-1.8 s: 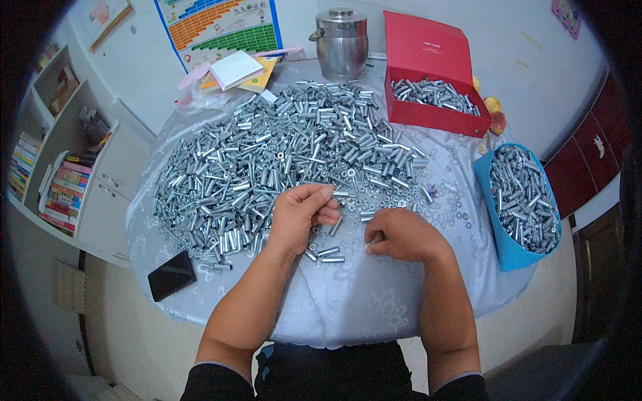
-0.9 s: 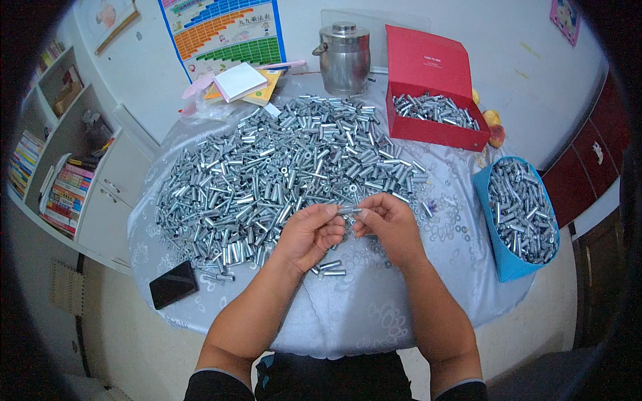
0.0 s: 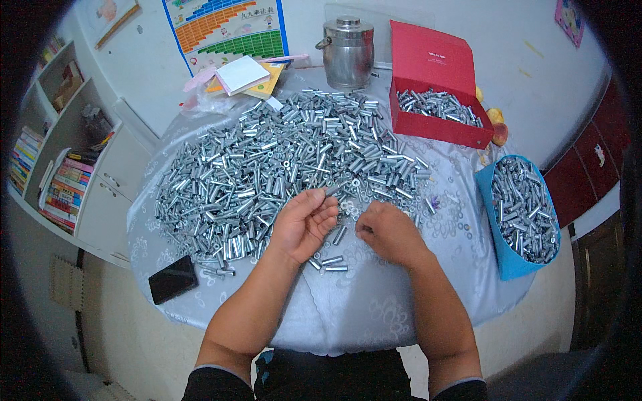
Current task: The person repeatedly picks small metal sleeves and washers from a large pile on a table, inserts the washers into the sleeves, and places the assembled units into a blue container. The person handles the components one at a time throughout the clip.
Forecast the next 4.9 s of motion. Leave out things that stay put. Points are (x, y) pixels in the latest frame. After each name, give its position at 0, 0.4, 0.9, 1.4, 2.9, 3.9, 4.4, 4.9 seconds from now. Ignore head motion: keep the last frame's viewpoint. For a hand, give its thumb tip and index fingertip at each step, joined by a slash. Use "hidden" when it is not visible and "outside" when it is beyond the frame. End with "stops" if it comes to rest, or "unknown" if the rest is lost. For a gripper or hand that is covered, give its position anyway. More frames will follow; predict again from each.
silver threaded bolt: (340, 184) (345, 189) (358, 203) (356, 202) (343, 192) hidden hidden hidden
silver metal sleeve: (332, 189) (336, 193) (349, 204) (348, 203) (335, 196) (347, 201) (347, 201) (353, 204)
small hex nut: hidden hidden hidden hidden (355, 215) (361, 198) (359, 199) (366, 203)
left hand: (314, 193)/(323, 192) (319, 195)/(329, 195) (331, 203)/(343, 203) (332, 201)/(342, 203) (316, 194)/(326, 196) (328, 199)/(337, 204) (328, 199)/(337, 202) (336, 203)/(343, 205)
right hand: (363, 233)/(365, 230) (371, 209)/(372, 206) (373, 200)/(370, 197) (370, 203)/(366, 198) (360, 219)/(363, 211) (371, 197)/(362, 194) (364, 203)/(360, 195) (367, 203)/(365, 211)

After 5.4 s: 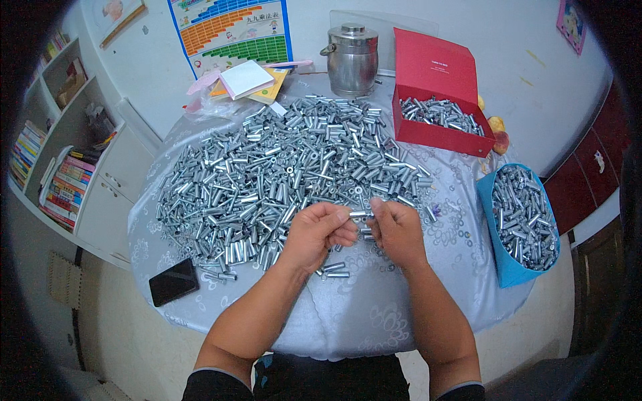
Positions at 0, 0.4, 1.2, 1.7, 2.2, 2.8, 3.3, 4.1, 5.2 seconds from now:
silver metal sleeve: (358, 214) (354, 210) (356, 211) (354, 212) (355, 209) (355, 210) (358, 210) (410, 219) hidden
small hex nut: (370, 213) (366, 209) (368, 210) (366, 211) (367, 208) (369, 208) (371, 207) (420, 226) hidden
left hand: (341, 210)/(348, 212) (338, 207)/(345, 210) (340, 209)/(346, 212) (338, 208)/(346, 211) (341, 212)/(346, 206) (339, 209)/(347, 207) (345, 214)/(348, 207) (397, 211)/(398, 212) (316, 191)/(323, 192)
right hand: (373, 208)/(370, 216) (372, 207)/(369, 212) (369, 212)/(369, 215) (369, 214)/(368, 207) (367, 216)/(366, 213) (371, 214)/(370, 206) (372, 213)/(371, 205) (423, 228)/(423, 226) (397, 202)/(398, 199)

